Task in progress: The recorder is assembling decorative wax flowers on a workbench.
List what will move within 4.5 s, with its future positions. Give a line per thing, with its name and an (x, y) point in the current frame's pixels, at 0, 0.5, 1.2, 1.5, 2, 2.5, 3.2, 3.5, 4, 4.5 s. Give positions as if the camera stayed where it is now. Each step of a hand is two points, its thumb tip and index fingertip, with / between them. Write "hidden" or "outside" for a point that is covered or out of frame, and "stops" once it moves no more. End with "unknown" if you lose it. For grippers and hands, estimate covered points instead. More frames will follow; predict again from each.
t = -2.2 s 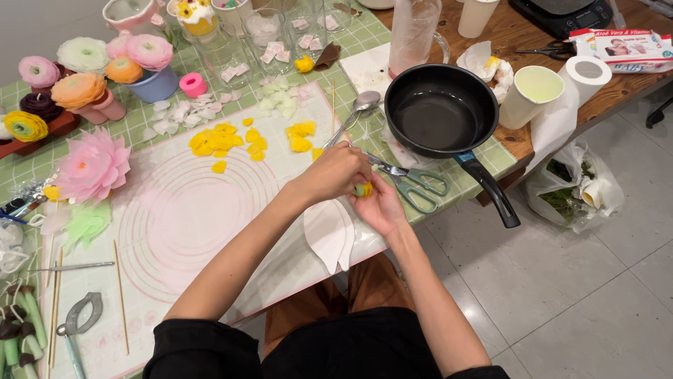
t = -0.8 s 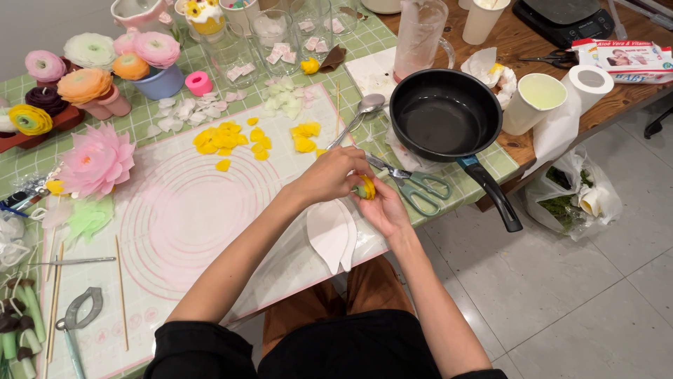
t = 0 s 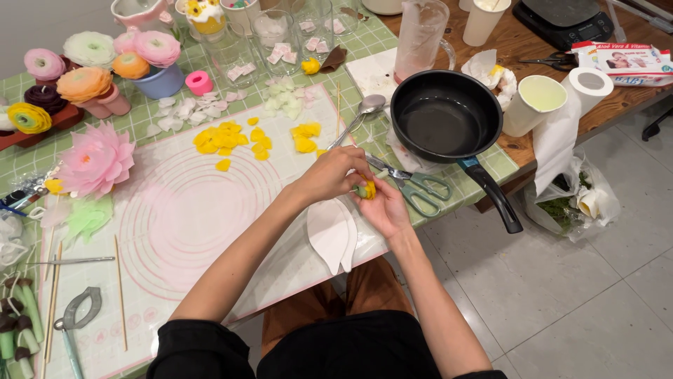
yellow wax flower with green center: (367, 191) (367, 191) (367, 186) (373, 184) (375, 185) (378, 179) (373, 187) (370, 190) stops
left hand: (360, 184)/(369, 177) (360, 184)/(370, 179) (366, 173)/(369, 168) (369, 171)/(371, 166) (373, 172)/(373, 170) (358, 200)/(372, 159) (360, 179)/(371, 166) (371, 184)/(369, 175) (370, 181)/(368, 175) (375, 182)/(364, 177)
right hand: (375, 176)/(365, 170) (375, 177)/(364, 170) (383, 168)/(362, 161) (382, 168)/(366, 167) (384, 163)/(369, 171) (390, 165)/(360, 160) (380, 163)/(353, 164) (376, 168)/(359, 165) stops

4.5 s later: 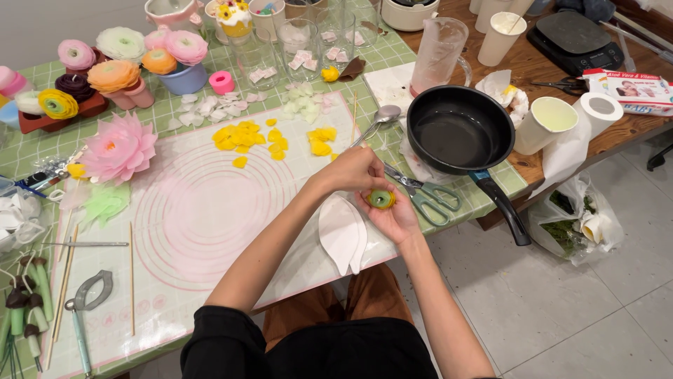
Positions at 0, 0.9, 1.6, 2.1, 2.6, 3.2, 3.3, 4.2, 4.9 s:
yellow wax petal: hidden hidden (258, 110) (404, 108) (415, 125) (428, 145) (410, 161) hidden hidden
left hand: (389, 189)/(378, 184) (214, 127)/(218, 122) (251, 110)/(256, 110) (394, 105)/(409, 99) (432, 136)/(437, 135) (423, 139)/(430, 137) (404, 154)/(411, 151) (366, 187)/(375, 187) (368, 191)/(374, 189)

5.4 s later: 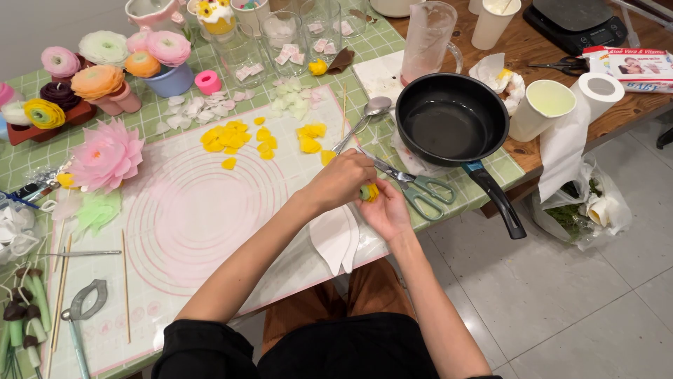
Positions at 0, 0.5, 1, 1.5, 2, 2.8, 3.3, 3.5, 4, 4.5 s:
yellow wax petal: hidden hidden hidden hidden hidden (249, 125) (411, 115) (439, 121) (436, 125) (433, 128)
left hand: (367, 186)/(367, 183) (363, 177)/(373, 169) (314, 132)/(326, 121) (245, 125)/(248, 119) (255, 121)/(256, 116) (250, 115)/(248, 113) (409, 110)/(412, 104) (440, 118)/(441, 112) (429, 128)/(433, 129) (423, 123)/(429, 122)

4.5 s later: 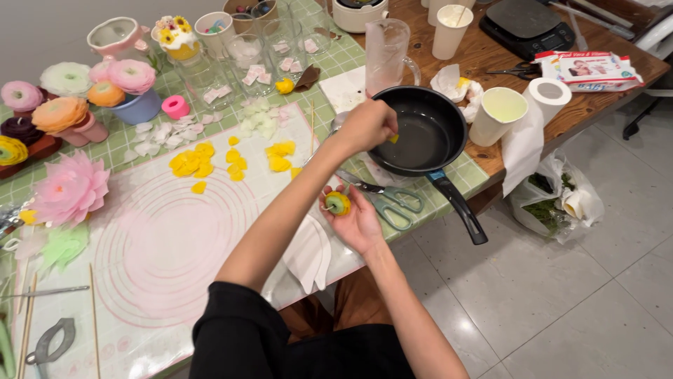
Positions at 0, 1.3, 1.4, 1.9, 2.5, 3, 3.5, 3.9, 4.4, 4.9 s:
yellow wax flower with green center: (336, 204) (341, 206) (341, 207) (340, 208) (341, 205) (341, 207) (341, 208) (352, 200) (348, 203) (348, 204)
left hand: (384, 134)/(389, 133) (326, 196)/(341, 193) (328, 197)/(341, 196) (331, 198)/(340, 197) (337, 197)/(344, 191) (335, 199)/(342, 193) (334, 199)/(340, 194) (336, 183)/(343, 179) (340, 190)/(342, 186) (340, 191)/(342, 188)

